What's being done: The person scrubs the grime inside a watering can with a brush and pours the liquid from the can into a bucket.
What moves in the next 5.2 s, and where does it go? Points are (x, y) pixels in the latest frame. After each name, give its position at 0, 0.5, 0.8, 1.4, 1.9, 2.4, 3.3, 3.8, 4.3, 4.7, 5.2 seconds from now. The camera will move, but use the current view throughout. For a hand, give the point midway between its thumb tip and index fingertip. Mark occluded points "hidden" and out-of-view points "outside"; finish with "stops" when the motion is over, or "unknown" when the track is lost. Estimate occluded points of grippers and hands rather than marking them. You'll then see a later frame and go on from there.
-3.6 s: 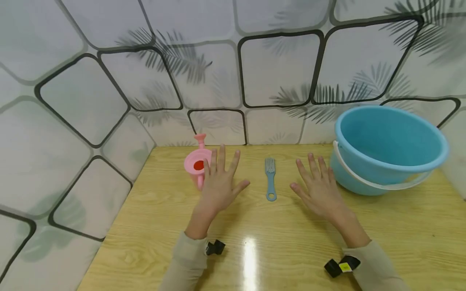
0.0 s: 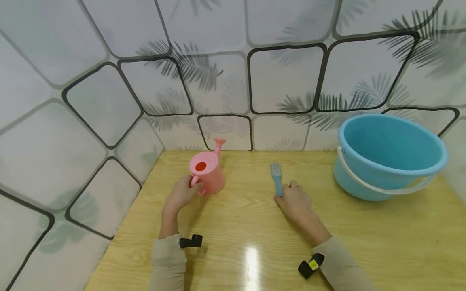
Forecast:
pink watering can: (208, 172) (207, 172) (206, 171) (205, 163) (215, 159) (240, 165) (256, 172) (259, 174) (256, 170) (261, 169) (264, 171)
blue scrub brush: (278, 183) (288, 182) (289, 181) (290, 172) (292, 161) (292, 154) (285, 175) (286, 176) (279, 171) (274, 172) (272, 180)
left hand: (200, 184) (204, 184) (203, 183) (204, 176) (212, 176) (238, 185) (257, 187) (254, 195) (252, 193) (258, 195) (264, 195)
right hand: (279, 197) (298, 199) (299, 197) (300, 182) (303, 170) (309, 169) (304, 180) (304, 178) (294, 173) (284, 174) (273, 181)

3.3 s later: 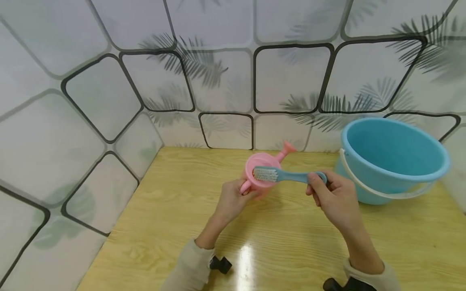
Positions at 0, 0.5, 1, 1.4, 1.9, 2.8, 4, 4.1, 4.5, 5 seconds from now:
pink watering can: (261, 173) (264, 174) (260, 171) (265, 172) (270, 174) stops
blue scrub brush: (289, 176) (291, 177) (284, 172) (278, 172) (276, 181) (274, 184) (277, 183) stops
left hand: (259, 187) (256, 195) (254, 193) (260, 195) (266, 195) (266, 194) (267, 197) (265, 196) (266, 197) (270, 196)
right hand: (308, 182) (309, 180) (299, 175) (288, 175) (278, 182) (281, 191) (285, 187) (289, 187) (282, 189) (284, 185)

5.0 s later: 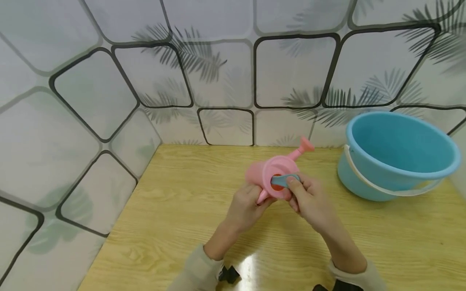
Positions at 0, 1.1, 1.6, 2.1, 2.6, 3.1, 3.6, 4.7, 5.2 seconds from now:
blue scrub brush: (280, 181) (283, 180) (283, 181) (287, 186) (287, 186) (285, 186) (283, 185) (283, 185) (282, 190)
right hand: (287, 186) (294, 184) (294, 186) (297, 190) (296, 188) (294, 189) (293, 189) (291, 189) (294, 194)

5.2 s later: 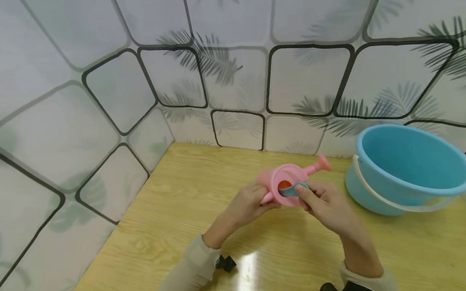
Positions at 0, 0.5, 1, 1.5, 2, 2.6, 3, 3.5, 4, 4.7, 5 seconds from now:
pink watering can: (284, 184) (284, 184) (284, 179) (285, 181) (285, 181) (283, 182) (284, 183) (282, 182) (272, 174) (276, 177) (272, 174)
blue scrub brush: (288, 192) (288, 192) (287, 187) (289, 186) (291, 187) (292, 187) (293, 187) (292, 185) (283, 181) stops
right hand: (300, 196) (296, 196) (296, 191) (298, 190) (301, 190) (305, 189) (306, 191) (303, 189) (293, 187) (285, 190) (292, 191)

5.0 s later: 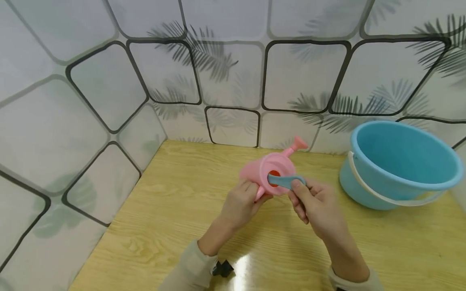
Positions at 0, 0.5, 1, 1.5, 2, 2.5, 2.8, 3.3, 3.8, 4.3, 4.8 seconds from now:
pink watering can: (269, 172) (268, 172) (274, 175) (273, 172) (276, 174) (277, 176) stops
blue scrub brush: (280, 181) (282, 182) (283, 183) (282, 182) (279, 185) (279, 186) (281, 186) (282, 191) (284, 194) (286, 189) (286, 186)
right hand: (290, 190) (297, 190) (298, 188) (295, 186) (287, 192) (287, 195) (291, 197) (282, 192) (285, 199) (292, 200) (291, 197)

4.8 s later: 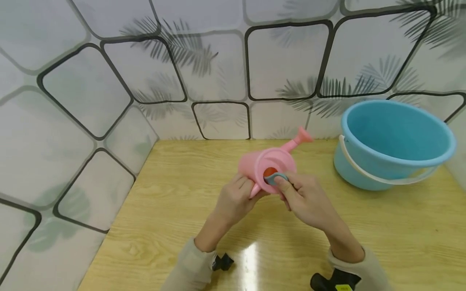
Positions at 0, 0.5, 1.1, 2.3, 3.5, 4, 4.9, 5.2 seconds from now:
right hand: (279, 189) (282, 189) (287, 187) (283, 185) (280, 182) stops

